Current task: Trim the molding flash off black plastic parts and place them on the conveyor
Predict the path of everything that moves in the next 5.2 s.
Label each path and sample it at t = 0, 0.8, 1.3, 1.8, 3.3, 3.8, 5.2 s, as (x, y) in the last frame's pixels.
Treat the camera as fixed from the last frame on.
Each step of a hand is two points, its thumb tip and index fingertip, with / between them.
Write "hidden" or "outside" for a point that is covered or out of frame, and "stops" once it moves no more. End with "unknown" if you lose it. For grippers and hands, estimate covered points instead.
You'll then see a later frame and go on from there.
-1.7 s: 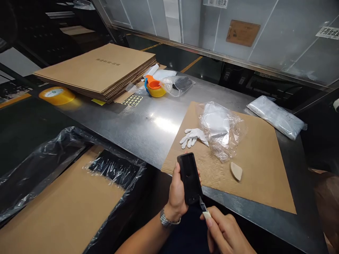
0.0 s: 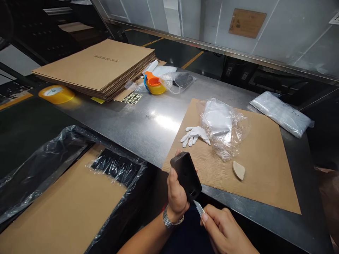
black plastic housing: (186, 176) (178, 178) (171, 183) (170, 185) (186, 180) (186, 181) (191, 177)
utility knife: (201, 211) (208, 206) (197, 211) (196, 212) (212, 207) (212, 205) (217, 225)
left hand: (172, 167)/(178, 152) (160, 173)/(162, 154) (151, 184)/(149, 159) (145, 193)/(147, 166) (174, 164)/(182, 153) (175, 166)/(182, 155) (182, 162)/(190, 154)
right hand: (202, 213)/(210, 234) (205, 212)/(205, 221) (205, 216)/(198, 203) (206, 217)/(198, 205) (215, 213)/(212, 196) (217, 212)/(213, 197) (208, 207)/(207, 232)

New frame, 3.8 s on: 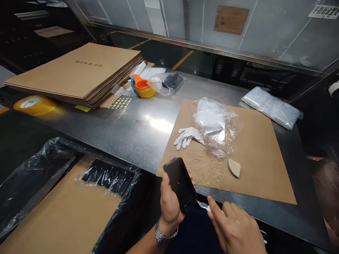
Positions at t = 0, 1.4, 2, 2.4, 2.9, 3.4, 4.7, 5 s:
black plastic housing: (180, 185) (185, 181) (203, 194) (208, 203) (208, 215) (207, 204) (214, 199) (221, 200)
utility knife: (207, 208) (213, 228) (213, 212) (212, 210) (230, 181) (225, 194) (255, 174) (255, 174)
left hand: (166, 171)/(175, 158) (174, 167)/(183, 157) (200, 175)/(208, 188) (205, 182)/(213, 197) (206, 187)/(218, 215) (202, 180)/(214, 186) (216, 192)/(218, 178) (215, 207)/(221, 189)
right hand: (213, 214)/(209, 199) (204, 210)/(205, 235) (204, 213)/(207, 213) (201, 212)/(215, 218) (221, 180)/(220, 190) (210, 201)/(211, 191) (219, 186)/(220, 170) (226, 181)/(224, 174)

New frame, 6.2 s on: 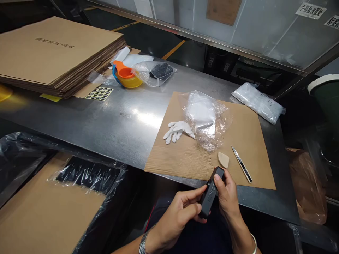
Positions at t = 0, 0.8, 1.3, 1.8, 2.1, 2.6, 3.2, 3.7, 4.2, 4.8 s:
black plastic housing: (211, 193) (211, 194) (212, 194) (213, 194) (213, 195) (211, 196) (210, 197) (209, 195) (209, 193) (191, 161)
left hand: (205, 205)/(211, 186) (209, 210)/(210, 187) (206, 213)/(208, 189) (208, 211)/(213, 189) (208, 210)/(212, 190) (205, 207)/(212, 191) (207, 202)/(211, 190) (204, 195)/(212, 190) (200, 186)/(200, 197) (188, 165)/(187, 155)
right hand: (215, 175)/(214, 169) (215, 176)/(213, 168) (218, 178)/(215, 167) (218, 181)/(219, 168) (218, 181)/(219, 169) (216, 182)/(219, 172) (215, 181)/(218, 171) (214, 177)/(213, 176) (212, 177)/(213, 171) (209, 137)/(208, 134)

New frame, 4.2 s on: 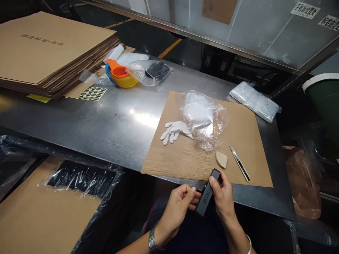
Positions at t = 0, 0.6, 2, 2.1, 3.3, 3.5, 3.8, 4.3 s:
black plastic housing: (208, 193) (189, 161) (191, 166) (191, 166) (194, 167) (186, 184) (187, 175) (181, 164)
small clear plastic bag: hidden (207, 135) (206, 146) (205, 147) (174, 154) (175, 155) (174, 150) (178, 160)
left hand: (198, 187)/(199, 197) (186, 166)/(185, 156) (208, 128)/(201, 139) (204, 129)/(201, 135) (168, 159)/(173, 157) (171, 160)/(175, 158) (175, 166)/(180, 161) (180, 175)/(185, 173)
right hand: (210, 177)/(211, 171) (207, 136)/(206, 134) (214, 134)/(211, 140) (212, 137)/(212, 143) (197, 170)/(198, 175) (192, 181)/(193, 187) (192, 176)/(191, 176) (191, 166)/(190, 156)

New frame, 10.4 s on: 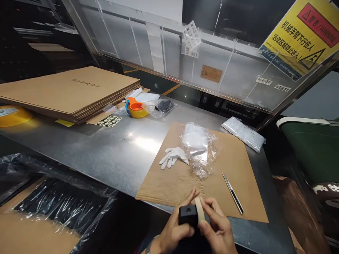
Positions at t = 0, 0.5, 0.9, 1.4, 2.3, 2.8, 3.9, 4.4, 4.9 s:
black plastic housing: (188, 219) (183, 217) (184, 232) (183, 214) (179, 203) (185, 217) (171, 199) (167, 198) (166, 199)
utility knife: (233, 193) (233, 193) (233, 193) (233, 193) (233, 193) (230, 192) (187, 225) (182, 230) (176, 236)
beige wedge sponge: (200, 211) (210, 216) (197, 207) (186, 218) (204, 204) (213, 187) stops
left hand: (189, 235)/(198, 196) (178, 188)/(196, 194) (185, 196)/(198, 239) (183, 189)/(193, 186) (178, 184)/(182, 189) (189, 203)/(191, 202) (162, 183)/(180, 188) (157, 182)/(171, 177) (155, 183)/(165, 173)
right hand: (204, 224)/(198, 199) (210, 230)/(206, 208) (202, 219)/(188, 204) (188, 229)/(177, 213) (207, 212)/(204, 198) (220, 188)/(220, 180) (192, 231)/(187, 236) unknown

